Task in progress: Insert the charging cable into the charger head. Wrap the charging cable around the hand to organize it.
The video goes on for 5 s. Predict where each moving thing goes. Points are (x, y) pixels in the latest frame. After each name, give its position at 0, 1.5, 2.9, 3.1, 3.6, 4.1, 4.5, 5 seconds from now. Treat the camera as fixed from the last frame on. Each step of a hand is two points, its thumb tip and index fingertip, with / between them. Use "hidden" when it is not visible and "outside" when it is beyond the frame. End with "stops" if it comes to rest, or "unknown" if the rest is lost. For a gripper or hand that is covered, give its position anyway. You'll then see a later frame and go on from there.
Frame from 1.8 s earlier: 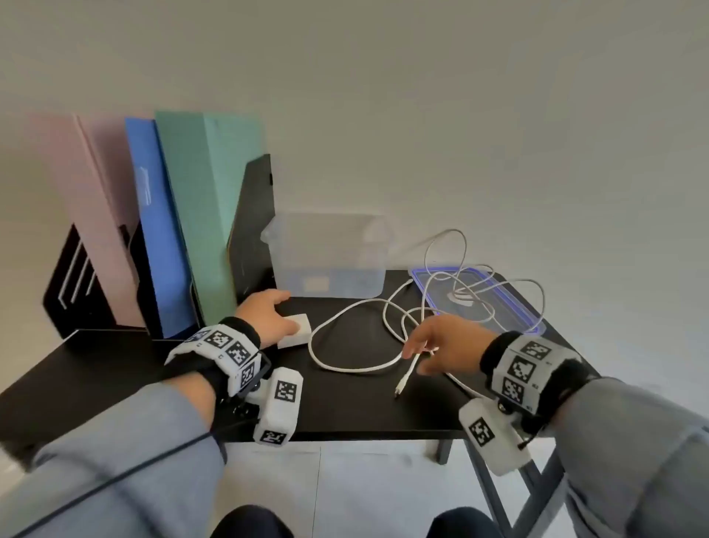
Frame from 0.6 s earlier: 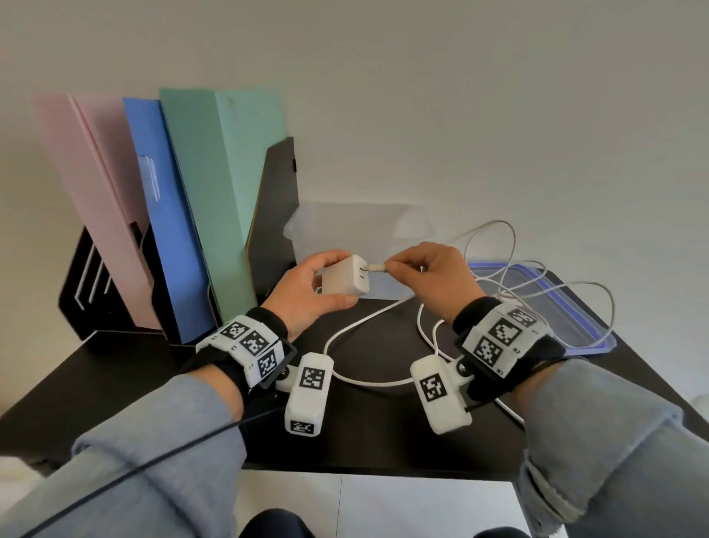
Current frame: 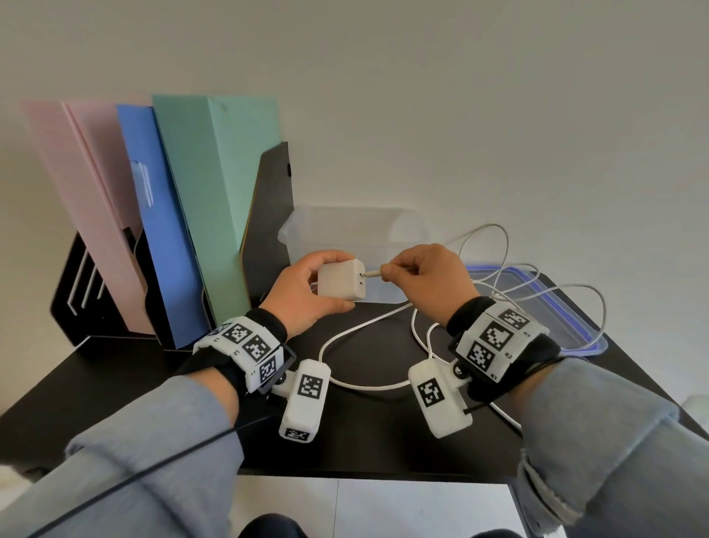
white charger head: (341, 280) (350, 287) (288, 278) (270, 260) (285, 272) (327, 301) (321, 313) (322, 312)
white charging cable: (443, 308) (423, 300) (405, 264) (409, 270) (381, 220) (366, 247) (363, 230) (381, 252)
left hand: (354, 303)/(350, 257) (379, 264)/(367, 267) (245, 175)/(262, 189) (207, 154)/(225, 167) (261, 174)/(283, 185) (342, 213)/(358, 229) (341, 214)/(355, 241) (328, 194)/(321, 233)
right hand: (383, 261)/(384, 279) (366, 238)/(370, 241) (390, 255)/(387, 263) (404, 292)/(402, 299) (399, 214)/(385, 216) (339, 259)/(345, 250) (359, 238)/(353, 223) (378, 229)/(395, 250)

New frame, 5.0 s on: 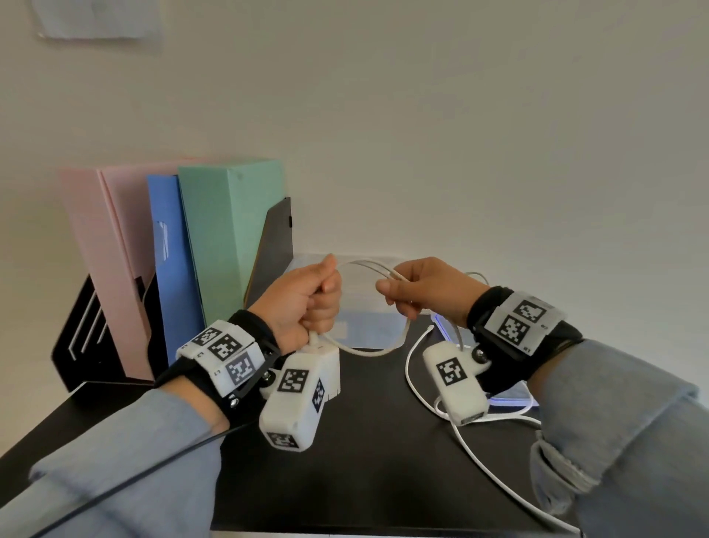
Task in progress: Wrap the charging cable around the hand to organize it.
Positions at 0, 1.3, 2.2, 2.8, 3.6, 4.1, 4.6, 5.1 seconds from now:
white charger head: (322, 362) (298, 333) (332, 353) (330, 357) (319, 340) (295, 316) (310, 323) (320, 341)
white charging cable: (377, 305) (342, 310) (361, 299) (369, 303) (340, 268) (311, 252) (310, 263) (340, 296)
left hand: (330, 252)/(323, 289) (292, 233)/(302, 263) (347, 252)/(347, 288) (336, 249)/(326, 289) (289, 232)/(295, 261) (259, 235)/(259, 257) (250, 223)/(258, 253) (324, 246)/(325, 279)
right hand: (374, 283)/(390, 303) (373, 310)/(372, 315) (341, 281)/(347, 246) (362, 249)/(372, 277) (420, 269)/(429, 291) (441, 282)/(448, 306) (414, 294)/(422, 303) (354, 301)/(359, 313)

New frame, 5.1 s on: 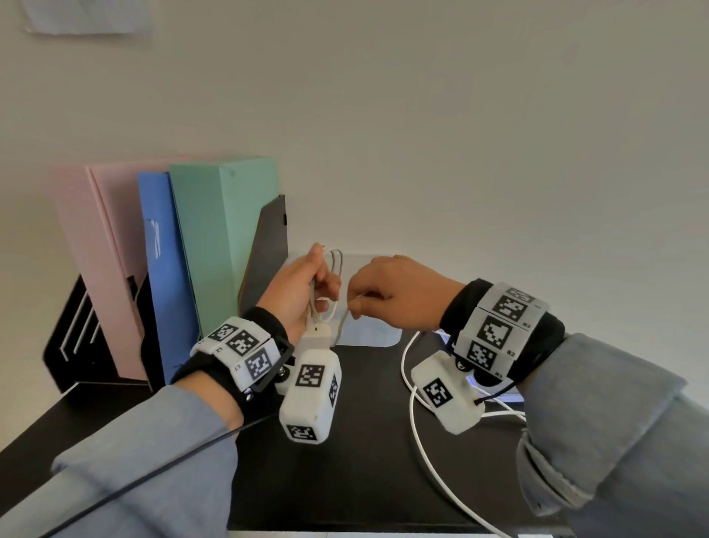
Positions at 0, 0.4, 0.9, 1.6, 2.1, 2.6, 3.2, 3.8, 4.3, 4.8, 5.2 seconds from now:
white charger head: (315, 339) (329, 356) (336, 355) (331, 351) (310, 327) (299, 320) (311, 330) (330, 363) (310, 366) (321, 358) (336, 366)
white charging cable: (335, 294) (353, 312) (363, 301) (346, 276) (309, 259) (290, 255) (316, 282) (341, 305) (354, 304) (371, 318) (363, 303)
left hand: (318, 243)/(319, 277) (347, 259)/(344, 293) (336, 251)/(341, 290) (298, 229)/(289, 264) (255, 222)/(261, 250) (228, 223)/(244, 246) (286, 234)/(301, 259) (342, 263)/(358, 286) (338, 261)/(347, 289) (355, 261)/(332, 299) (329, 246)/(329, 278)
right hand: (349, 299)/(353, 311) (341, 257)/(348, 270) (352, 237)/(356, 254) (399, 252)/(414, 282) (416, 275)/(415, 297) (422, 275)/(418, 278) (365, 293)/(360, 297) (358, 294)/(355, 273) (365, 282)/(382, 285) (377, 252)/(363, 287) (366, 268)/(383, 294)

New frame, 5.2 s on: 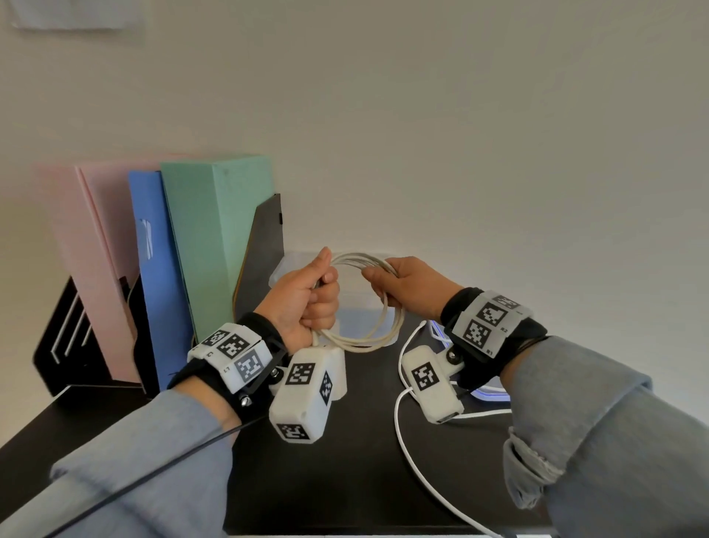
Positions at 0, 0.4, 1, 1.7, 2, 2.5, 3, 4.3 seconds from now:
white charger head: (332, 367) (318, 354) (310, 349) (323, 347) (326, 355) (296, 359) (300, 354) (305, 333)
white charging cable: (359, 303) (334, 288) (317, 282) (331, 284) (334, 288) (335, 289) (347, 300) (302, 280)
left hand: (325, 246)/(325, 278) (297, 241)/(294, 270) (279, 243)/(287, 265) (323, 248)/(340, 260) (333, 257)/(343, 275) (328, 263)/(333, 286) (312, 244)/(305, 283) (265, 241)/(275, 257)
right hand: (362, 268)/(380, 293) (383, 283)/(394, 294) (424, 268)/(424, 272) (360, 309)/(348, 310) (346, 303)/(350, 291) (367, 274)/(380, 280) (389, 305)/(404, 301) (414, 310)/(410, 320)

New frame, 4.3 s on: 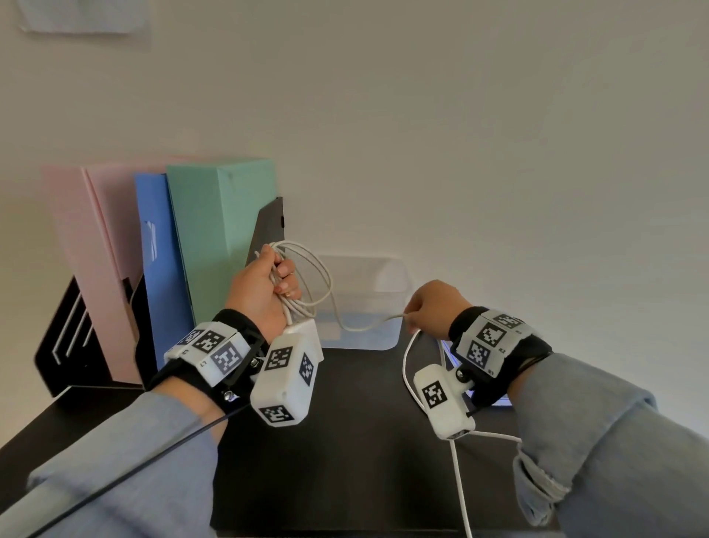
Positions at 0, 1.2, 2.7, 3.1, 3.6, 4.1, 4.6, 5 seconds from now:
white charger head: (307, 336) (322, 361) (341, 360) (338, 347) (331, 351) (323, 355) (347, 375) (357, 379)
white charging cable: (305, 283) (357, 310) (329, 302) (318, 293) (316, 281) (321, 278) (392, 323) (384, 307)
left hand: (269, 244)/(278, 261) (337, 264)/(342, 285) (298, 264)/(306, 280) (291, 257)/(307, 268) (313, 253)/(328, 270) (339, 266)/(346, 286) (375, 279)/(376, 307) (361, 258)/(354, 283)
right hand: (415, 314)/(411, 324) (364, 265)/(348, 272) (335, 309)/(329, 314) (337, 331)/(333, 290) (324, 343)/(337, 344) (355, 311)/(342, 322) (377, 314)/(367, 275) (394, 308)/(386, 295)

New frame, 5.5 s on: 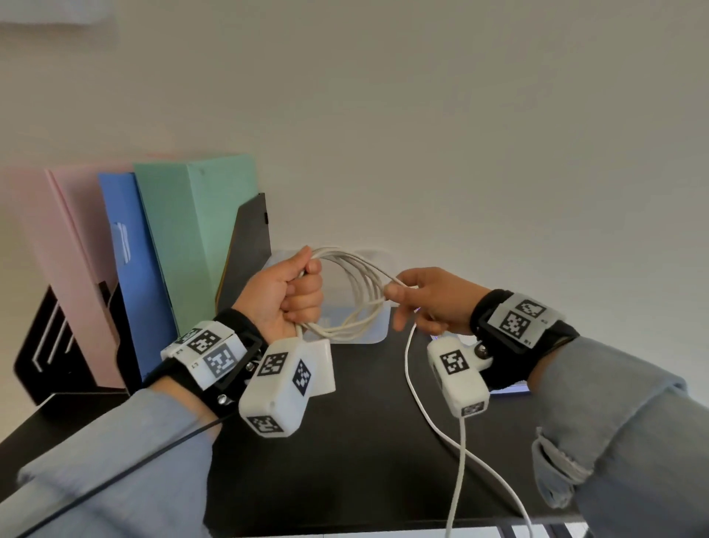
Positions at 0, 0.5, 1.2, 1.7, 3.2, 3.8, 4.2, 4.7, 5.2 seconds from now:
white charger head: (318, 366) (287, 334) (304, 345) (314, 374) (315, 380) (291, 349) (307, 344) (301, 360) (310, 378)
white charging cable: (346, 294) (292, 265) (313, 281) (331, 298) (344, 307) (294, 278) (305, 275) (312, 296) (346, 320)
left hand: (307, 246)/(309, 269) (241, 224)/(249, 243) (308, 242)/(311, 263) (340, 266)/(356, 281) (310, 259)/(308, 284) (246, 239)/(250, 261) (264, 234)/(276, 252) (311, 255)/(327, 271) (344, 262)/(343, 305)
right hand: (381, 287)/(388, 301) (430, 267)/(432, 272) (366, 303)/(350, 306) (354, 308)/(349, 297) (366, 301)/(370, 305) (438, 254)/(437, 273) (398, 271)/(394, 276) (343, 293)/(334, 300) (334, 304)/(357, 284)

